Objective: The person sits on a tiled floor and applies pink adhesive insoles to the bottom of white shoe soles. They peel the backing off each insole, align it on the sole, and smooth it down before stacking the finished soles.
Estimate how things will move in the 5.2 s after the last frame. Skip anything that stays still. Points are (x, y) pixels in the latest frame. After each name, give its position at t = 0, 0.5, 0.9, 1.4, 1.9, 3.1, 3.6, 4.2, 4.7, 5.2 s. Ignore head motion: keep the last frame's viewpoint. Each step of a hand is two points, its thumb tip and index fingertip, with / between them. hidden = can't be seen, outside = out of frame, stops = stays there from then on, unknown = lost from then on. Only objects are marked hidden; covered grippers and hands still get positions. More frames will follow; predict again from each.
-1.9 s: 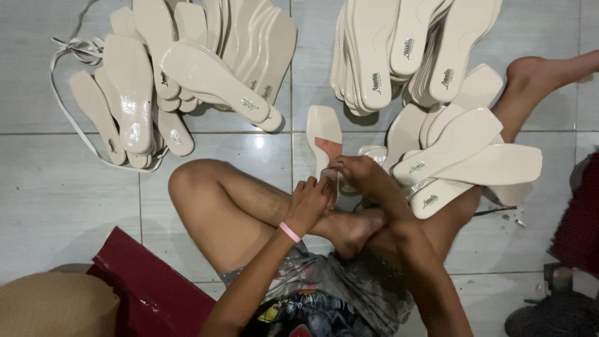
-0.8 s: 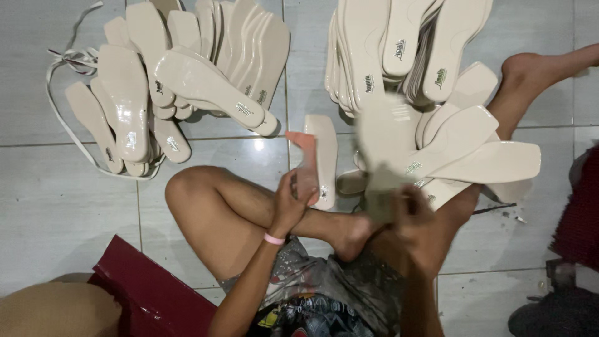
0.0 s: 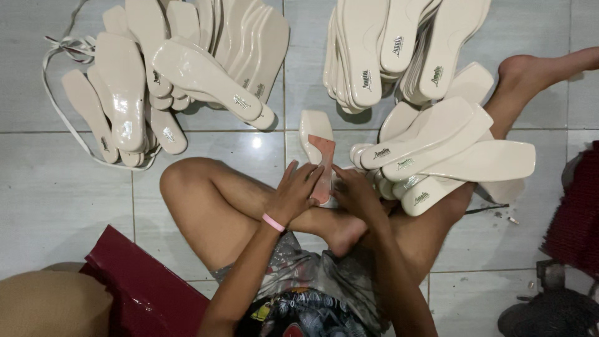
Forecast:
pink insole-shaped piece: (324, 168) (323, 167) (323, 168) (323, 167) (322, 163) (317, 164) (294, 171) (316, 168) stops
white shoe sole: (317, 154) (317, 154) (317, 154) (317, 154) (317, 154) (317, 154) (358, 166) (460, 167) stops
left hand: (316, 204)/(322, 166) (319, 206)/(322, 171) (320, 204)/(325, 172) (320, 203)/(328, 170) (323, 201)/(322, 178) (318, 177)/(308, 161) (307, 187)/(289, 165) (321, 201)/(308, 164) (314, 206)/(311, 164) (313, 204)/(317, 166)
right hand: (333, 193)/(333, 165) (334, 194)/(332, 164) (334, 193)/(332, 163) (334, 192)/(333, 164) (339, 160)/(334, 159) (332, 177)/(333, 173) (374, 203)/(379, 197) (327, 179)/(327, 177) (327, 192)/(328, 181) (329, 196)/(331, 174)

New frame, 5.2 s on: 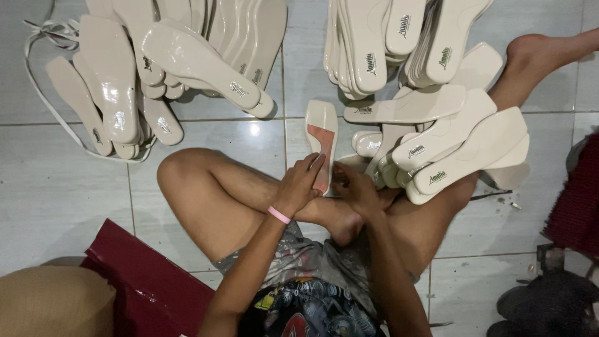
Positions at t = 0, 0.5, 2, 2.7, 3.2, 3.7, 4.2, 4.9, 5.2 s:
pink insole-shaped piece: (323, 157) (319, 148) (321, 145) (321, 143) (321, 150) (312, 144) (310, 150) (322, 148) (321, 146)
white shoe sole: (320, 144) (315, 133) (316, 131) (315, 132) (315, 132) (312, 142) (442, 156) (481, 160) (481, 160)
white shoe sole: hidden hidden hidden hidden hidden hidden (308, 144) (316, 137) (316, 133)
left hand: (318, 196)/(322, 157) (313, 187)/(314, 145) (312, 185)/(321, 153) (311, 177)/(317, 158) (312, 179)/(316, 166) (315, 168)/(299, 154) (320, 178)/(297, 155) (311, 186)/(319, 148) (313, 188)/(315, 147)
right hand: (334, 187)/(336, 165) (328, 180)/(329, 151) (325, 180)/(329, 150) (326, 144)/(322, 143) (317, 122)/(314, 119) (323, 164)/(331, 160) (431, 200)/(443, 197) (328, 174)/(331, 156) (326, 174)/(328, 151)

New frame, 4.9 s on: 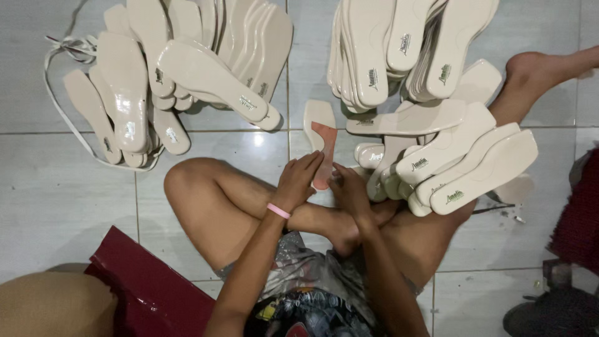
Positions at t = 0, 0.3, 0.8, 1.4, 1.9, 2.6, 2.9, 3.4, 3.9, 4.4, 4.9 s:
pink insole-shaped piece: (325, 154) (325, 152) (323, 151) (323, 151) (324, 150) (324, 149) (323, 151) (318, 146) (294, 163) (300, 176) (300, 176)
white shoe sole: (319, 144) (320, 140) (320, 139) (319, 138) (319, 138) (318, 138) (318, 138) (318, 138) (342, 166) (486, 200) (481, 210)
bunch of white shoe soles: (214, 81) (214, 81) (214, 81) (214, 81) (214, 81) (214, 81) (214, 81) (214, 81) (214, 81) (201, 75) (228, 126)
left hand: (313, 192)/(322, 154) (315, 195)/(319, 154) (317, 191)/(319, 156) (317, 190)/(321, 157) (315, 185)/(321, 159) (316, 179)/(321, 159) (317, 178)/(319, 163) (318, 162)/(311, 154) (304, 178)/(288, 159) (246, 82)/(208, 97) (269, 140)/(234, 128)
right hand: (330, 181)/(334, 163) (328, 181)/(331, 158) (329, 187)/(330, 155) (326, 186)/(329, 153) (348, 158)/(344, 157) (330, 149)/(325, 147) (322, 134)/(318, 125) (344, 160)/(345, 158) (350, 196)/(357, 197) (431, 205)/(462, 204) (304, 186)/(322, 164)

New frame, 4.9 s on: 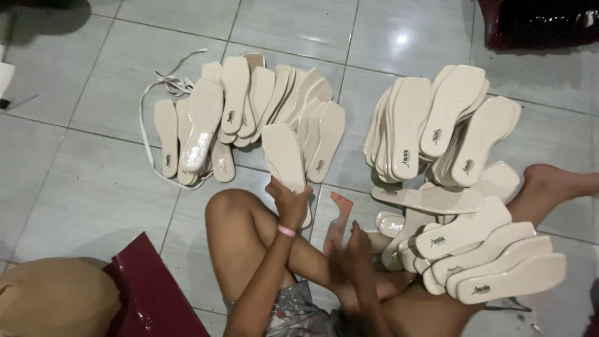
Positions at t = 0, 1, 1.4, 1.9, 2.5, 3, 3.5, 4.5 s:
bunch of white shoe soles: (287, 170) (328, 156) (322, 171) (329, 176) (335, 179) (331, 190) (313, 179) (314, 179)
left hand: (312, 190)/(284, 174) (338, 179)/(308, 148) (329, 195)/(302, 163) (297, 168)/(320, 169) (305, 137)/(295, 121) (309, 196)/(314, 198) (281, 148)/(276, 132) (213, 174)/(232, 157)
right hand: (334, 238)/(355, 221) (339, 231)/(361, 212) (353, 178)/(342, 178) (321, 186)/(337, 176) (328, 200)/(349, 190) (333, 198)/(325, 195) (307, 208)/(333, 181) (309, 208)/(337, 183)

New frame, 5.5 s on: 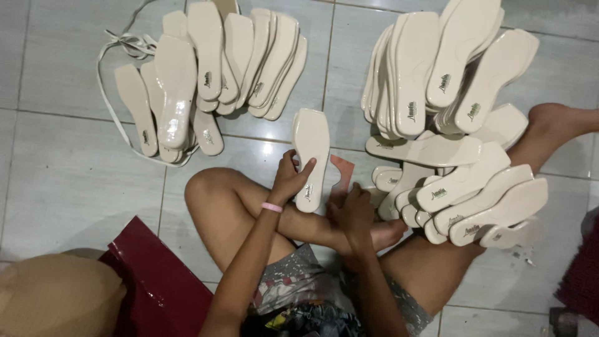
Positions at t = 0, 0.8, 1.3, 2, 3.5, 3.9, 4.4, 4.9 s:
pink insole-shaped piece: (342, 183) (369, 166) (318, 173) (315, 169) stops
left hand: (314, 161)/(293, 151) (307, 213)/(308, 170) (309, 214)/(310, 172) (309, 211)/(312, 177) (307, 212)/(314, 182) (309, 212)/(311, 186) (318, 193)/(303, 171) (307, 184)/(298, 171)
right hand: (332, 202)/(358, 183) (365, 183)/(366, 186) (330, 184)/(330, 183) (321, 206)/(324, 180) (326, 170)/(321, 167) (323, 161)/(318, 159) (344, 164)/(344, 163) (328, 195)/(330, 193)

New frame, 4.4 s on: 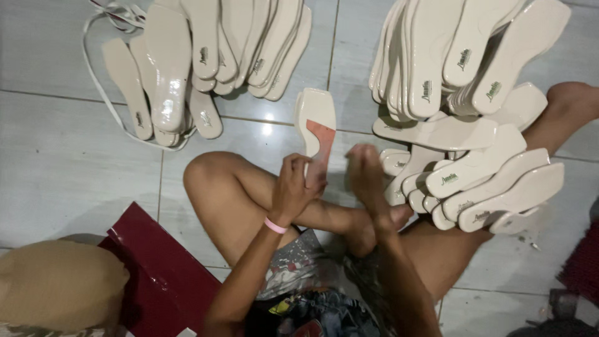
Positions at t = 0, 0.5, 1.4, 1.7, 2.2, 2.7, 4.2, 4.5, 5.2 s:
pink insole-shaped piece: (320, 154) (319, 151) (320, 156) (323, 157) (323, 157) (323, 158) (322, 161) (319, 157) (308, 157)
white shoe sole: hidden (329, 148) (361, 163) stops
white shoe sole: hidden hidden (317, 141) (317, 141) (317, 141) (317, 141) (317, 141) (317, 141) (341, 148)
left hand: (323, 181)/(308, 159) (312, 171)/(302, 158) (317, 198)/(319, 156) (318, 199)/(320, 160) (317, 199)/(322, 165) (317, 202)/(322, 167) (314, 198)/(323, 169) (315, 188)/(308, 154) (310, 175)/(299, 160)
right hand: (351, 150)/(351, 149) (334, 182)/(336, 179) (336, 196)/(340, 172) (330, 198)/(334, 173) (329, 199)/(332, 173) (329, 199)/(332, 174) (319, 133)/(313, 128) (342, 167)/(340, 162) (350, 186)/(355, 180)

